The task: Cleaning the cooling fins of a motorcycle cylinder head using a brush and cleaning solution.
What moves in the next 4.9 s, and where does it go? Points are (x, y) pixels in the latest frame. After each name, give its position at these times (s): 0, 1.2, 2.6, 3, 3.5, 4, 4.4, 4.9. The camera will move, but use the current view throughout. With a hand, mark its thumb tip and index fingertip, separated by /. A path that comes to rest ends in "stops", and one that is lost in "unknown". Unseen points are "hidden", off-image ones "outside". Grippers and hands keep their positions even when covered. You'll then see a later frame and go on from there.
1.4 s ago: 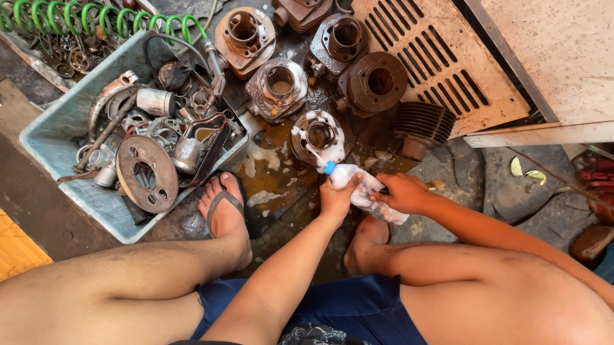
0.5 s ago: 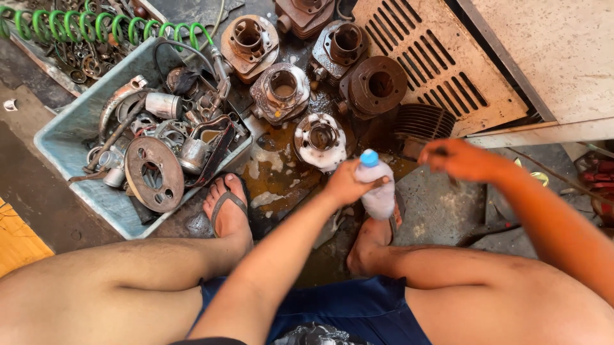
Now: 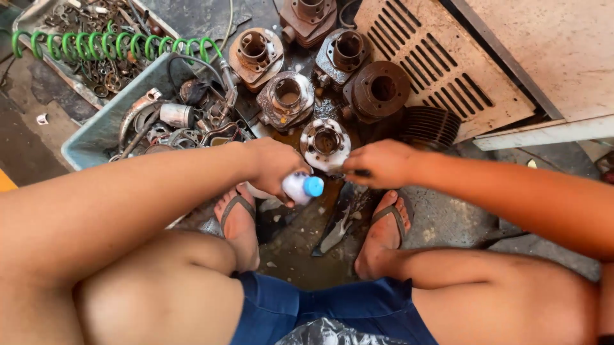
plastic bottle with blue cap: (297, 188) (272, 165) (274, 163) (275, 167) (265, 166) stops
small wooden-handled brush: (357, 172) (340, 170) (357, 123) (319, 97) (299, 131) (325, 166) (342, 152) (339, 159)
left hand: (291, 209)/(300, 184) (263, 171)/(276, 156) (263, 173)/(277, 155) (262, 173)/(278, 158) (253, 172)/(270, 157) (253, 173)/(267, 158) (257, 174)/(270, 156) (260, 177)/(269, 158)
right hand: (347, 183)/(351, 177) (347, 192)/(353, 185) (354, 122)/(353, 129) (320, 100)/(321, 104) (293, 137)/(299, 136) (328, 186)/(332, 179) (343, 179)/(350, 174) (340, 183)/(347, 180)

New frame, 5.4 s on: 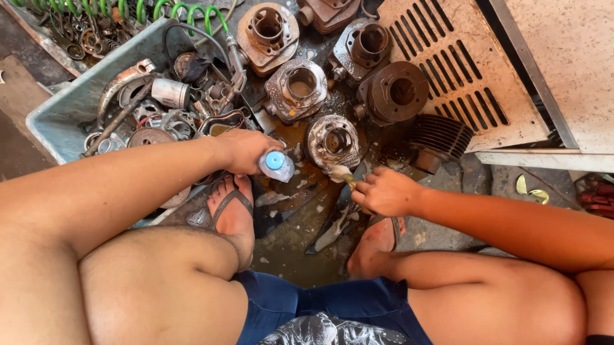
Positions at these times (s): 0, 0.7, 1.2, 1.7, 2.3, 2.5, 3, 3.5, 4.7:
plastic bottle with blue cap: (277, 166) (277, 166) (277, 168) (279, 165) (278, 164) (280, 167) (276, 169) (275, 168) (331, 135)
small wooden-handled brush: (348, 179) (360, 182) (366, 174) (372, 131) (367, 141) (400, 153) (387, 174) (376, 193) (380, 155)
soapy finned engine cylinder: (332, 143) (332, 143) (332, 143) (332, 143) (332, 143) (330, 143) (330, 142) (324, 155) (347, 150)
left hand: (268, 176)/(279, 157) (268, 176)/(279, 155) (267, 175)/(279, 154) (268, 174)/(281, 153) (269, 175)/(283, 153) (270, 176)/(282, 157) (263, 180)/(279, 161) (263, 178)/(276, 159) (345, 138)/(360, 68)
right hand: (357, 204)/(361, 197) (370, 203)/(371, 197) (377, 190)/(376, 185) (380, 129)/(373, 134) (367, 149)/(360, 143) (335, 154)/(343, 150) (321, 150)/(329, 157) (331, 155)/(337, 165) (373, 151)/(362, 136)

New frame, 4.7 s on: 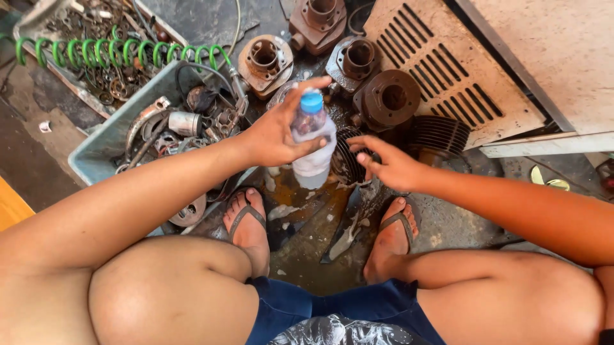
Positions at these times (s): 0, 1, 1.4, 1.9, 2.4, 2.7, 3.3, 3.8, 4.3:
plastic bottle with blue cap: (312, 144) (292, 164) (273, 160) (269, 179) (279, 173) (276, 166) (272, 178) (277, 175) (280, 173)
small wooden-handled brush: (367, 158) (353, 167) (300, 103) (268, 150) (277, 148) (279, 143) (276, 156) (283, 154) (284, 150)
air blow gun with green coiled hose: (240, 96) (240, 96) (240, 96) (240, 96) (222, 59) (277, 24) (304, 147) (302, 150) (295, 153)
left hand: (325, 145)/(327, 84) (310, 148)/(292, 93) (288, 170)/(295, 131) (270, 198)/(280, 171) (273, 191)/(291, 171) (288, 180)/(287, 175) (284, 183)/(281, 179) (288, 183)/(288, 178) (293, 179)/(292, 175)
right hand: (360, 155)/(349, 143) (344, 160)/(337, 167) (290, 73)/(292, 101) (254, 93)/(224, 90) (217, 73)/(220, 71) (254, 3)/(258, 18) (303, 160)/(305, 150) (301, 163)/(303, 145) (290, 165)/(297, 147)

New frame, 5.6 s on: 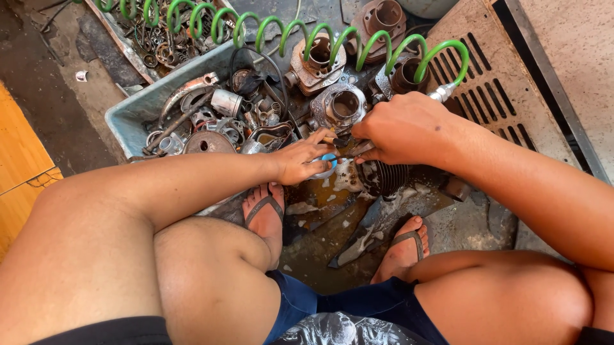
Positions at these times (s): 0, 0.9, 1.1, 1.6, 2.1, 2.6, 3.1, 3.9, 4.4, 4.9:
plastic bottle with blue cap: (326, 166) (326, 165) (325, 167) (325, 167) (287, 195) (293, 181) (303, 172) (331, 134) (348, 137) (350, 139)
small wooden-handled brush: (332, 139) (332, 138) (332, 138) (332, 137) (303, 162) (311, 199) (314, 204) (343, 111) (359, 113) (349, 118)
air blow gun with green coiled hose: (363, 148) (362, 147) (361, 147) (361, 148) (374, 114) (355, 108) (363, 112) (413, 86) (412, 138) (408, 125)
left hand: (329, 164)/(337, 159) (326, 168)/(338, 159) (327, 166)/(336, 159) (328, 164)/(337, 159) (302, 174)/(298, 174) (270, 243)/(302, 213) (291, 220)/(300, 214) (342, 146)/(342, 136) (363, 149)/(354, 137) (369, 146)/(359, 134)
right hand: (362, 160)/(368, 142) (361, 158)/(367, 142) (360, 159)/(367, 142) (362, 158)/(366, 141) (379, 121)/(386, 108) (368, 95)/(357, 100) (356, 124)/(364, 103) (395, 104)/(409, 92) (404, 152)/(408, 138) (400, 139)/(401, 125)

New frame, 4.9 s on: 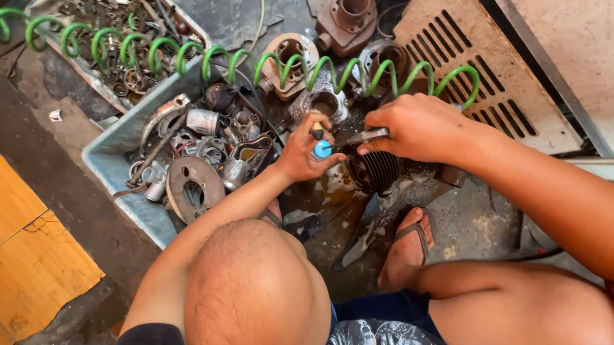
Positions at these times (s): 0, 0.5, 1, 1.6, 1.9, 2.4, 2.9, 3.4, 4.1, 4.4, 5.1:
plastic bottle with blue cap: (321, 150) (323, 151) (322, 150) (311, 144) (309, 141) (309, 144) (295, 147) (451, 139) (460, 185) (468, 153) (473, 151)
small wooden-handled brush: (317, 129) (318, 131) (316, 130) (303, 119) (301, 113) (304, 124) (272, 104) outside (487, 34) (412, 29) (353, 78)
air blow gun with green coiled hose: (371, 135) (361, 138) (360, 134) (373, 107) (332, 57) (309, 89) (296, 86) stops
left hand: (342, 156)/(330, 144) (323, 150)/(333, 143) (323, 148)/(333, 141) (308, 135)/(319, 135) (307, 130)/(318, 134) (310, 142)/(319, 145) (272, 120)/(289, 130) (485, 24)/(484, 62) (485, 81)/(492, 95) (438, 58)/(441, 62) (371, 93)/(376, 108)
right hand: (367, 149)/(368, 134) (359, 150)/(364, 134) (359, 148)/(363, 131) (362, 121)/(385, 115) (321, 70)/(335, 51) (304, 105)/(297, 93) (319, 113)/(290, 97) (446, 161)/(560, 54) (439, 155)/(492, 101) (490, 102)/(567, 59) (472, 125)/(503, 97)

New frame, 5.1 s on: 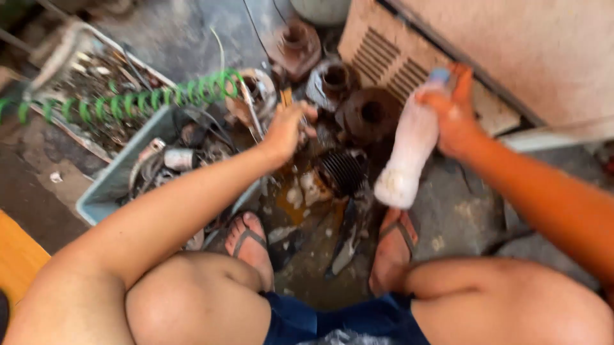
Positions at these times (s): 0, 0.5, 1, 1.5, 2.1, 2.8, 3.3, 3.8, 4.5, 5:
plastic bottle with blue cap: (413, 142) (409, 142) (406, 165) (387, 189) (388, 165) (379, 203) (409, 136) (378, 207) (370, 150) (392, 202)
small wooden-handled brush: (286, 99) (296, 117) (305, 172) (309, 165) (313, 165) (314, 145) (310, 148) (326, 147) (335, 155) (303, 156)
left hand: (303, 108)/(315, 120) (301, 144)/(296, 146) (290, 190)/(284, 191) (296, 190)/(290, 192) (299, 183)/(304, 195) (309, 169)/(315, 181) (309, 170)/(313, 176) (341, 157)/(335, 174) (359, 215)/(357, 181) (301, 193)/(302, 177)
right hand: (405, 119)/(426, 90) (409, 112)/(427, 86) (392, 135)/(413, 101) (365, 160)/(377, 119) (368, 130)/(394, 87) (403, 130)/(406, 118) (451, 62)/(481, 52) (366, 174)/(379, 141) (347, 169)/(370, 130) (376, 213)/(374, 188)

